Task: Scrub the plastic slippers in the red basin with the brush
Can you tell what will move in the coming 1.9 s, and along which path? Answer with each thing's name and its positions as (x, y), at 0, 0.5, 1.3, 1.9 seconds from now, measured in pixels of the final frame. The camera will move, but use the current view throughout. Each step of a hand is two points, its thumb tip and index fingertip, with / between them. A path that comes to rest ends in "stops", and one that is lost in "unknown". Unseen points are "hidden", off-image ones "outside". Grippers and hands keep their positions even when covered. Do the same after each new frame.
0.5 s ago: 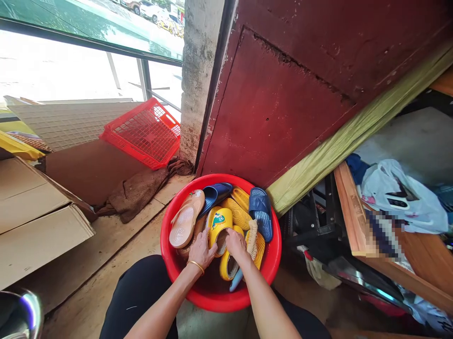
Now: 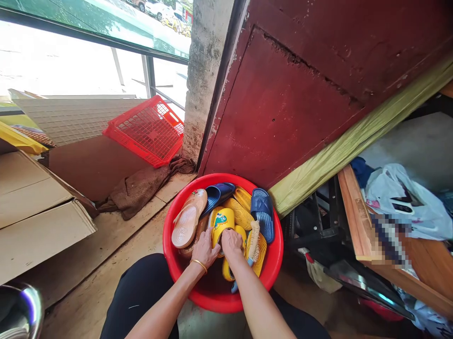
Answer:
left hand: (216, 244)/(213, 228) (216, 244)/(212, 228) (212, 238)/(212, 226) (211, 237)/(211, 228)

